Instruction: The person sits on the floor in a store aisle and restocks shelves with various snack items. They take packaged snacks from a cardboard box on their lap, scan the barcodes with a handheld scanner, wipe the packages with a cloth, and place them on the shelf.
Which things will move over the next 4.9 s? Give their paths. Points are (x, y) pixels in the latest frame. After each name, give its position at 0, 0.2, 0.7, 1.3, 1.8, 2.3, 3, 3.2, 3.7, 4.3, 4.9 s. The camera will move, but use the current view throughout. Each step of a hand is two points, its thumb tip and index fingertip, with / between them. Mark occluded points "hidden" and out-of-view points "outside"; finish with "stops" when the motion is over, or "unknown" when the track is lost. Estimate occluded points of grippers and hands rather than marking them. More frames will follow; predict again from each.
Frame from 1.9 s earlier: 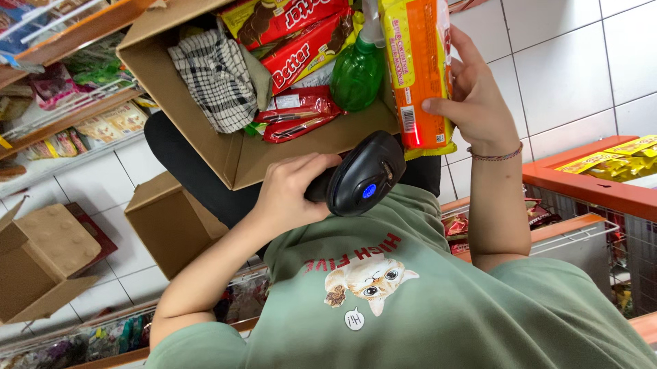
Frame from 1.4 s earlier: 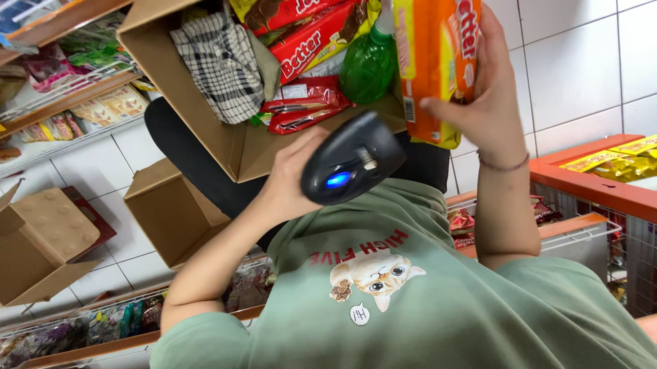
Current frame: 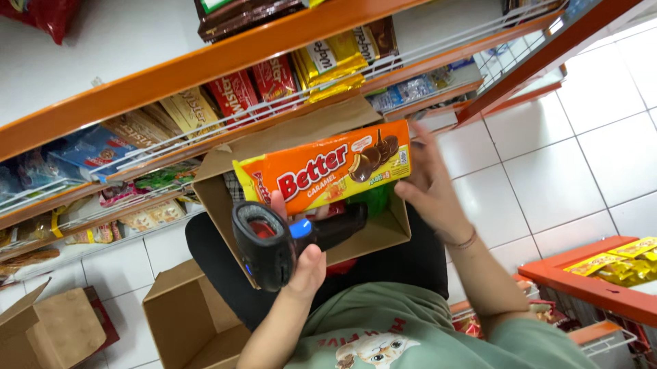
black barcode scanner: (272, 241) (316, 251) (392, 236) (483, 198) (541, 7) outside outside outside (487, 7) (282, 203) (261, 215)
orange Better biscuit pack: (328, 167) (367, 158) (476, 106) outside outside outside outside outside hidden hidden hidden
red Better biscuit pack: (338, 170) (338, 170) (338, 170) (338, 170) (338, 170) (338, 170) (338, 170) (338, 170) (338, 170) (338, 170) (302, 164)
left hand: (318, 253)/(278, 196) (353, 269)/(322, 204) (414, 256)/(415, 197) (481, 210)/(517, 155) (534, 43)/outside (542, 10)/outside (525, 16)/outside (531, 13)/outside (494, 34)/outside (307, 215)/(299, 207) (284, 228)/(278, 222)
right hand: (395, 188)/(410, 120) (425, 166)/(445, 115) (520, 119)/(506, 80) outside outside outside outside outside outside (368, 165)/(366, 153) (320, 170)/(296, 150)

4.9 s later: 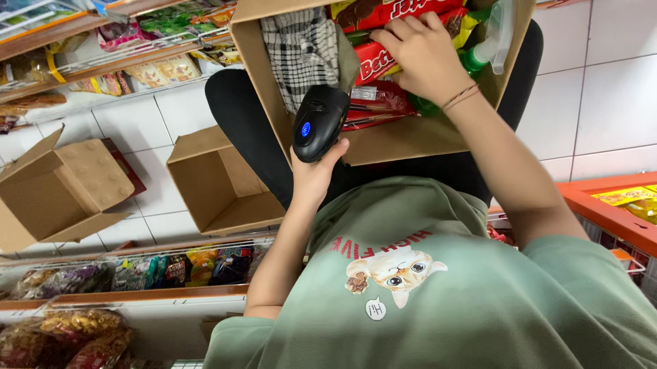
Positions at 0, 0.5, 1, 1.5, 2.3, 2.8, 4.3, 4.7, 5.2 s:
black barcode scanner: (319, 123) (304, 120) (392, 157) (326, 140) (454, 172) (489, 152) outside outside outside
red Better biscuit pack: (382, 59) (400, 82) (441, 97) (440, 103) (647, 7) (601, 130) outside outside outside
left hand: (347, 144)/(339, 135) (332, 143)/(326, 135) (387, 184)/(379, 145) (357, 166)/(334, 126) (473, 215)/(513, 122) (504, 209)/(571, 81) (562, 17)/outside (583, 18)/outside (497, 54)/outside
right hand: (399, 72)/(376, 35) (394, 99)/(373, 56) (435, 116)/(423, 73) (459, 140)/(463, 74) (609, 87)/outside outside unknown

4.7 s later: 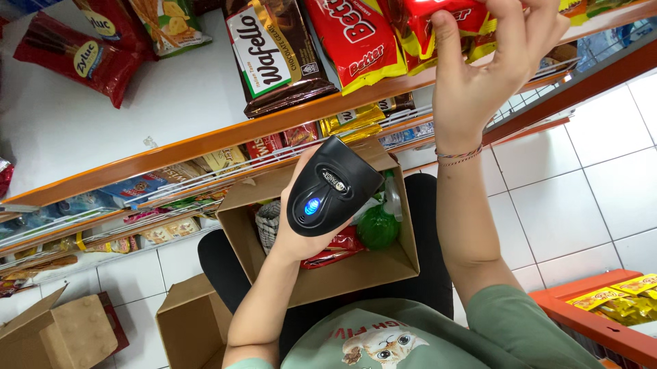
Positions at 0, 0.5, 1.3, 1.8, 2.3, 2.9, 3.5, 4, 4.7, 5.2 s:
black barcode scanner: (332, 188) (323, 192) (275, 171) (289, 155) (283, 153) (262, 190) (276, 247) (275, 241) (264, 219) (268, 221)
red Better biscuit pack: (447, 14) (459, 20) (459, 20) (459, 20) (459, 20) (459, 20) hidden hidden hidden hidden
red Better biscuit pack: (330, 185) (330, 185) (330, 185) (330, 185) (330, 185) (330, 185) (330, 185) (327, 171) (366, 211) (397, 221)
olive green cloth: (311, 216) (311, 216) (311, 216) (311, 216) (311, 216) (311, 216) (311, 216) (311, 216) (311, 216) (317, 199)
left hand: (358, 212)/(335, 152) (346, 216)/(332, 182) (301, 182)/(228, 124) (301, 177)/(281, 142) (302, 175)/(231, 109) (286, 212)/(229, 154) (289, 260)/(284, 250) (288, 260)/(280, 251) (279, 236)/(237, 215) (320, 220)/(317, 197)
right hand: (431, 10)/(471, 6) (396, 85)/(389, 77) (328, 104)/(323, 94) (318, 99)/(313, 88) (311, 101)/(302, 80) (310, 140)/(298, 122) (323, 215)/(314, 202) (326, 180)/(310, 166) (379, 220)/(375, 191) (418, 221)/(398, 208)

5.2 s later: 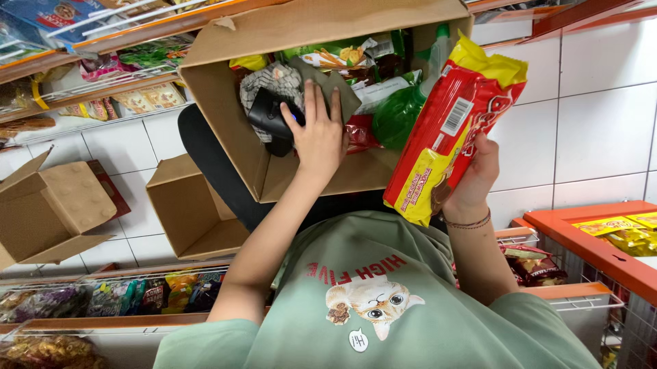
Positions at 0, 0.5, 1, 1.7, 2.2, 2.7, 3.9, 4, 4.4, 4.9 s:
red Better biscuit pack: (452, 131) (431, 143) (363, 154) (343, 130) (355, 155) (323, 150) (442, 115) (432, 122) (392, 138) (392, 136)
olive green cloth: (337, 90) (351, 109) (336, 197) (333, 188) (262, 155) (274, 130) (327, 124) stops
checkered cloth: (269, 87) (269, 87) (269, 87) (269, 87) (269, 87) (269, 87) (269, 87) (269, 87) (290, 115) (283, 110)
left hand: (335, 124)/(334, 91) (326, 150)/(334, 136) (364, 211)/(318, 158) (337, 241)/(358, 221) (245, 183)/(239, 137) (292, 167)/(253, 99) (331, 146)/(317, 112) (293, 120)/(273, 94) (293, 110)/(261, 66) (266, 101)/(262, 73)
right hand: (485, 133)/(455, 113) (459, 140)/(428, 124) (378, 166)/(351, 148) (372, 139)/(338, 139) (392, 168)/(353, 90) (344, 146)/(332, 114) (508, 105)/(481, 57) (491, 107)/(462, 64) (444, 116)/(408, 88) (439, 118)/(410, 85)

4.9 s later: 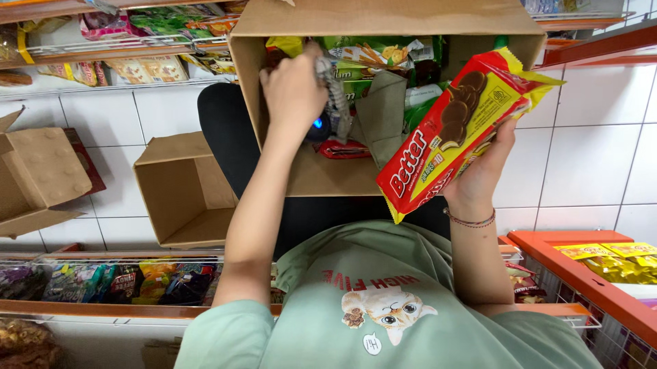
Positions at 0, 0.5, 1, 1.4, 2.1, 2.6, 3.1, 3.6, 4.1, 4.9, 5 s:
black barcode scanner: (317, 125) (317, 125) (317, 125) (317, 125) (317, 125) (317, 125) (317, 125) (317, 125) (290, 137) (299, 189) (318, 175)
red Better biscuit pack: (457, 133) (442, 100) (401, 174) (528, 99) (484, 115) (447, 100) (464, 104) (442, 180) (427, 152) (439, 152) (443, 150)
checkered cloth: (333, 94) (419, 172) (403, 154) (449, 200) (408, 205) (468, 219) (474, 218) (353, 90) (291, 90) stops
left hand: (318, 82)/(319, 53) (414, 209)/(410, 168) (419, 176)/(375, 95) (439, 231)/(442, 175) (445, 229)/(403, 179) (448, 260)/(477, 182) (476, 252)/(515, 208) (388, 99)/(340, 50) (310, 140)/(265, 108) (236, 153)/(300, 133) (254, 161)/(313, 143)
right hand: (517, 120)/(486, 84) (471, 119)/(432, 92) (417, 148)/(390, 119) (616, 97)/(549, 42) (542, 109)/(568, 51) (465, 146)/(432, 107) (501, 148)/(443, 120) (475, 179)/(420, 144) (444, 148)/(409, 140) (462, 170)/(446, 117) (468, 165)/(451, 116)

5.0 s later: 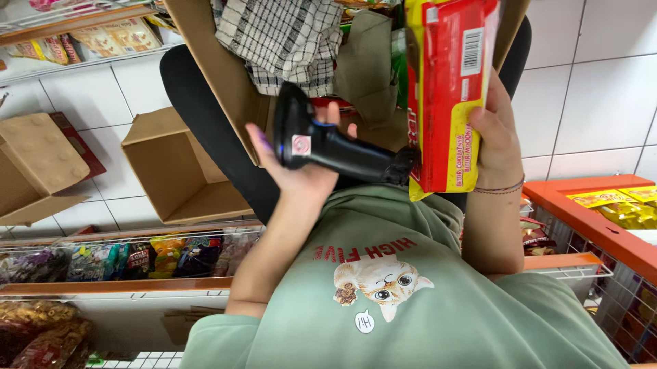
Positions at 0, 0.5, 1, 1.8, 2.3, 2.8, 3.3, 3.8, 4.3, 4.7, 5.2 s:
black barcode scanner: (313, 138) (358, 124) (395, 178) (366, 127) (353, 177) (286, 132) (219, 67) hidden outside hidden hidden
red Better biscuit pack: (450, 97) (461, 96) (447, 114) (523, 113) (464, 171) (420, 143) (480, 113) outside outside hidden hidden
left hand: (243, 128)/(306, 103) (360, 162)/(355, 79) (377, 208)/(423, 133) (370, 196)/(375, 61) (358, 225)/(370, 101) (324, 180)/(306, 110) (314, 146)/(259, 22) unknown
right hand: (479, 110)/(458, 58) (484, 114)/(472, 51) (457, 152)/(452, 78) (511, 119)/(470, 89) (428, 125)/(405, 84) (610, 77)/(451, 73) outside outside outside outside unknown

